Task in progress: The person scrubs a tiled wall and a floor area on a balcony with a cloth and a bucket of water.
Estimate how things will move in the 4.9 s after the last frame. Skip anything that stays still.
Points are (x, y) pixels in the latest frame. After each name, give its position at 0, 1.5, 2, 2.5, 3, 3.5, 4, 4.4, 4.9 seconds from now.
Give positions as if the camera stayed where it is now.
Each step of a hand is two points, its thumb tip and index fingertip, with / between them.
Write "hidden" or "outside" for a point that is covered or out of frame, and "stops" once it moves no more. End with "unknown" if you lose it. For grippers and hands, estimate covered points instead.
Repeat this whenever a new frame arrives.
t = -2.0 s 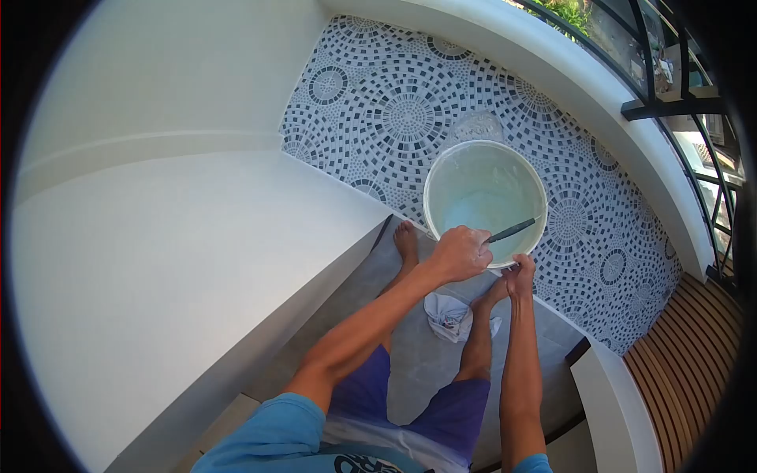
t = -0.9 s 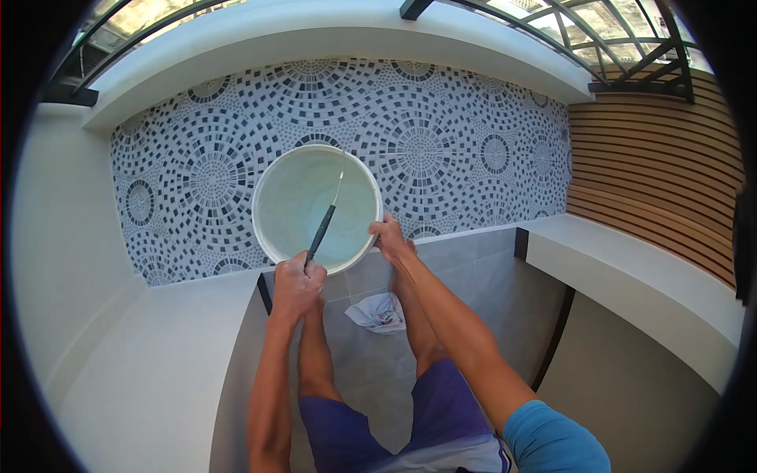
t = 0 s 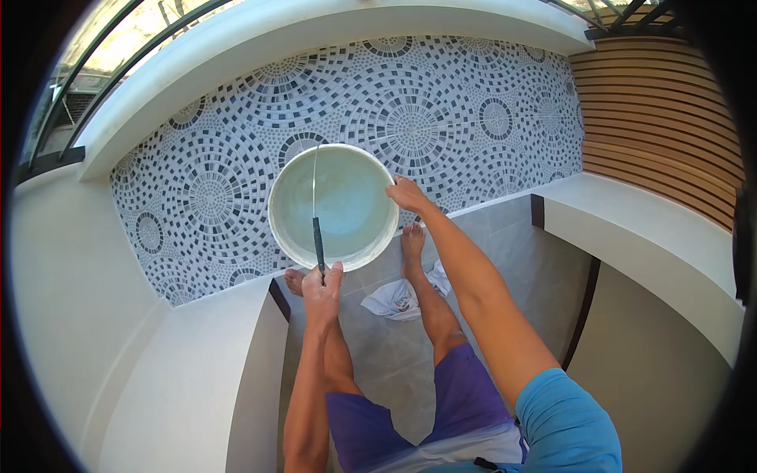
white plastic bucket with blue and red label: (334, 208) (348, 204) (352, 206) (350, 207) (344, 208) (334, 211) (327, 214) (323, 214) (319, 213)
left hand: (337, 264)/(335, 282) (276, 257)/(291, 261) (277, 257)/(293, 261) (280, 259)/(294, 261) (291, 254)/(277, 249) (297, 247)/(281, 254) (298, 244)/(280, 254) (297, 246)/(279, 254) (294, 249)/(277, 256)
right hand: (390, 192)/(393, 185) (415, 174)/(406, 166) (376, 215)/(364, 213) (416, 178)/(411, 172) (373, 191)/(365, 198) (409, 162)/(414, 145) (405, 142)/(412, 124) (411, 149)/(420, 130) (461, 122)/(476, 119)

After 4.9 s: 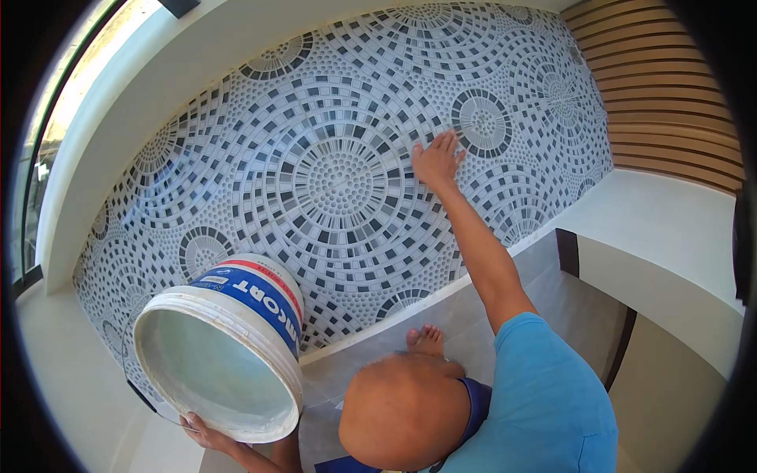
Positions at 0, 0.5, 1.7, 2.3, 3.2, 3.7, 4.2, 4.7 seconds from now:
white plastic bucket with blue and red label: (221, 349) (221, 348) (229, 356) (228, 356) (224, 358) (225, 358) (225, 358) (214, 370)
right hand: (420, 144)/(447, 133) (458, 131)/(480, 119) (397, 211)/(402, 175) (309, 175)/(309, 139) (292, 204)/(287, 169) (280, 208)/(279, 172) (294, 151)/(296, 118) (273, 140)/(279, 121)

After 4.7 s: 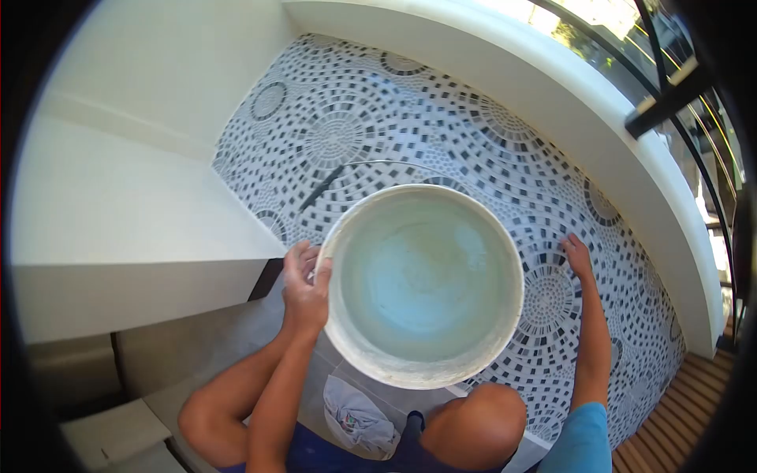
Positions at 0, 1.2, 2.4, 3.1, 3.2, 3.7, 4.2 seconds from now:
white plastic bucket with blue and red label: (420, 286) (414, 290) (405, 272) (399, 239) (399, 238) (394, 241) (433, 298)
left hand: (326, 263)/(306, 244) (323, 262)/(310, 248) (322, 140)/(310, 133) (314, 125)/(297, 115) (312, 127)/(298, 115) (339, 137)/(333, 117) (343, 147)/(341, 127)
right hand: (562, 241)/(568, 234) (236, 34)/(247, 50) (469, 202)/(475, 191) (474, 206)/(481, 191) (474, 205)/(480, 190) (469, 199)/(475, 188) (462, 327)/(452, 323)

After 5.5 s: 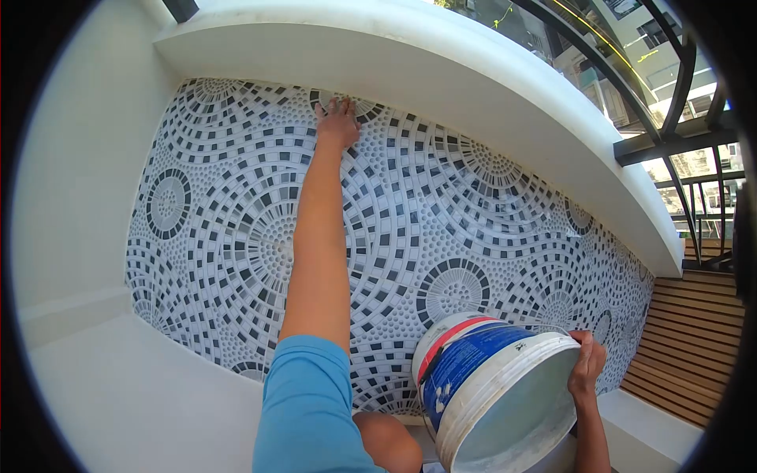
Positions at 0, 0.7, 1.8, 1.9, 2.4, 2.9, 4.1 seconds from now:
left hand: (357, 123)/(350, 101) (356, 127)/(351, 104) (204, 297)/(179, 306) (206, 299)/(181, 305) (220, 314)/(198, 311) (234, 317)/(207, 314) (235, 319)/(208, 315)
right hand: (590, 336)/(573, 338) (592, 331)/(575, 334) (590, 339)/(582, 324) (594, 361)/(598, 341) (567, 379)/(558, 397) (581, 438)/(548, 418) (565, 386)/(549, 382)

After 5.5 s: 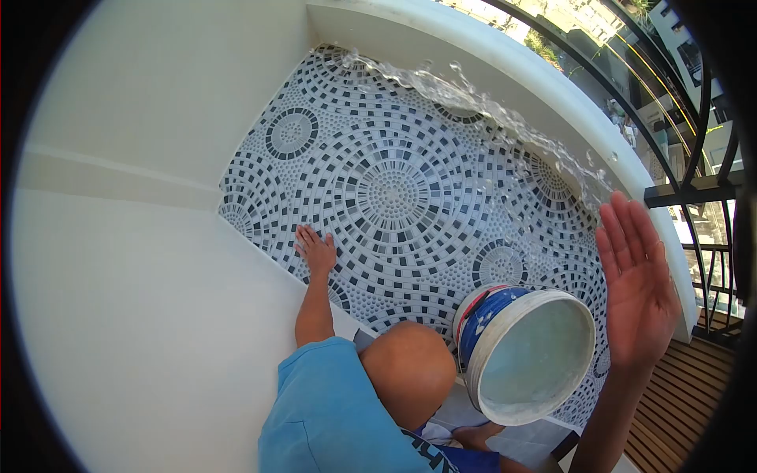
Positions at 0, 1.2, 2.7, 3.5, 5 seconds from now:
left hand: (328, 234)/(305, 225) (476, 276)/(470, 275) (500, 348)/(496, 332) (498, 347)/(494, 330) (520, 348)/(499, 334)
right hand: (664, 251)/(632, 210) (565, 332)/(552, 330) (633, 273)/(603, 261) (556, 334)/(546, 333) (543, 365)/(532, 359)

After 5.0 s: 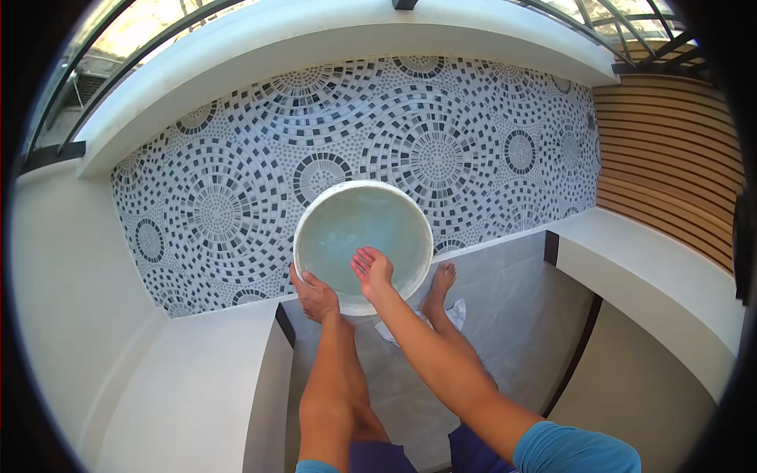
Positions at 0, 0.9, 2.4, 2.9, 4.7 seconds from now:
white plastic bucket with blue and red label: (363, 246) (361, 247) (358, 248) (359, 248) (355, 228)
right hand: (372, 247)/(364, 247) (392, 228)/(380, 222) (397, 162)/(379, 150) (381, 141)/(385, 125) unknown

